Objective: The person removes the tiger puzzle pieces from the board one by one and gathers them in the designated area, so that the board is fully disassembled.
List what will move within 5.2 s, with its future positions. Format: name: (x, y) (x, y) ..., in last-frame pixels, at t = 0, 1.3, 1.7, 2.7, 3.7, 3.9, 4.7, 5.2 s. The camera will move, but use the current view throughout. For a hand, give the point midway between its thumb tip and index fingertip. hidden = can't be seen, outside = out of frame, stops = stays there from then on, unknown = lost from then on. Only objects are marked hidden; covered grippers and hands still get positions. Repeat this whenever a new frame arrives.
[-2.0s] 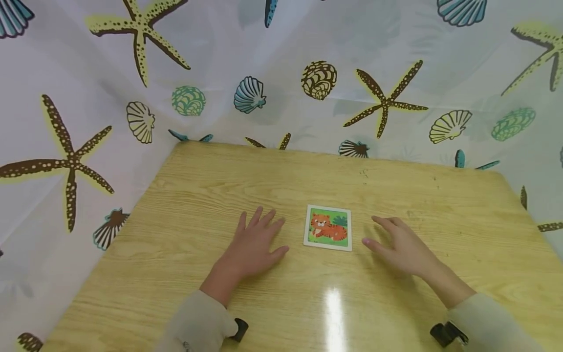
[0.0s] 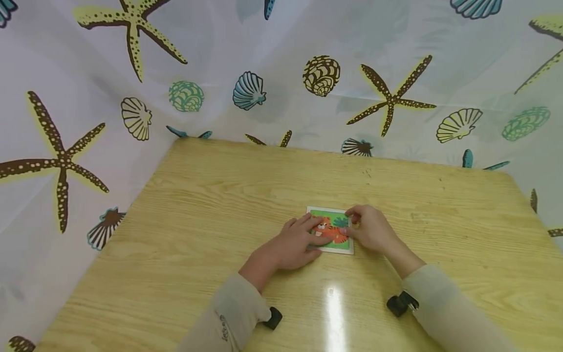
green puzzle piece with teal leaf: (341, 219) (341, 219) (341, 219) (341, 219) (343, 216) (346, 215) (360, 216) (361, 217)
right hand: (323, 217) (322, 216) (323, 217) (322, 215) (328, 208) (329, 205) (341, 207) (342, 211)

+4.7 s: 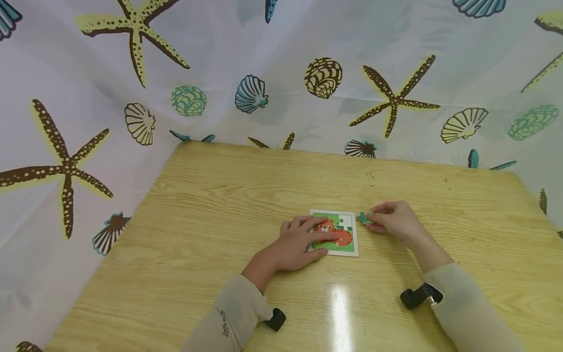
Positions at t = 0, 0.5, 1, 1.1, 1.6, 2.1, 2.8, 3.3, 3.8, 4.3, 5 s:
orange and teal puzzle piece: (346, 234) (346, 234) (346, 234) (346, 234) (346, 234) (346, 234) (346, 234) (346, 233) (345, 234) (346, 229) (358, 225)
right hand: (344, 209) (346, 213) (346, 211) (346, 211) (333, 218) (327, 224) (328, 226) (329, 223) (329, 224) (332, 218) (341, 216)

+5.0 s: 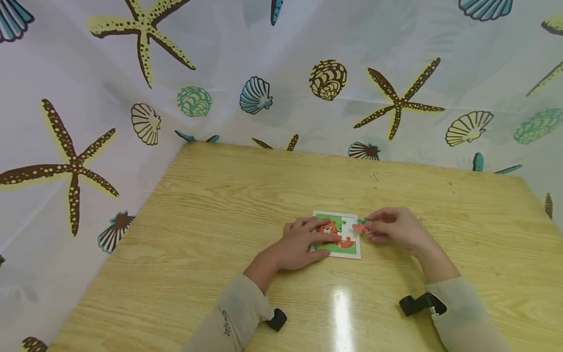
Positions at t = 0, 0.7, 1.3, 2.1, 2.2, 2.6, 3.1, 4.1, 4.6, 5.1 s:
orange and teal puzzle piece: (361, 227) (375, 223) (387, 221) (388, 222) (388, 223) (391, 220) stops
right hand: (344, 218) (355, 214) (366, 212) (368, 216) (368, 215) (364, 214) (353, 216) (331, 236) stops

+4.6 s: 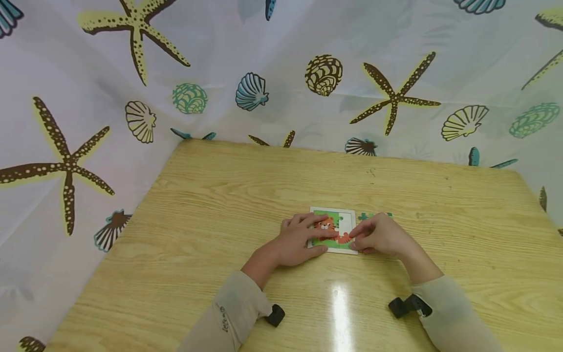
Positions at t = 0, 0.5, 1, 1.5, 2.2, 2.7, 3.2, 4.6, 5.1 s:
orange and green corner puzzle piece: (347, 242) (347, 241) (350, 239) (351, 235) (362, 229) (367, 225) (374, 222) (392, 214) (399, 215)
right hand: (328, 235) (330, 234) (331, 231) (333, 226) (340, 220) (344, 216) (349, 213) (366, 206) (373, 207)

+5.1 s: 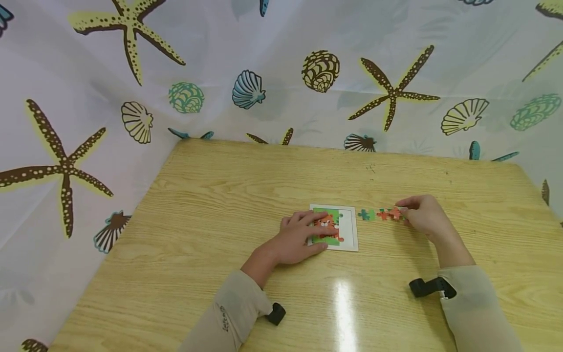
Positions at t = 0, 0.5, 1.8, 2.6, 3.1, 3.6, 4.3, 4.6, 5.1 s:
right hand: (372, 204) (377, 205) (365, 203) (343, 207) (330, 207) (325, 206) stops

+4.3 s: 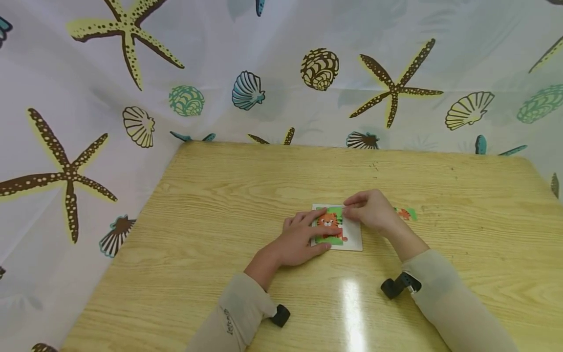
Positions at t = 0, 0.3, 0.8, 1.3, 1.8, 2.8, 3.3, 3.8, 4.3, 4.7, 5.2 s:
green puzzle piece with orange tiger ear: (336, 212) (335, 212) (338, 212) (349, 213) (356, 215) (369, 221) (372, 224) stops
right hand: (323, 205) (320, 204) (324, 203) (334, 205) (341, 208) (352, 213) (354, 215) stops

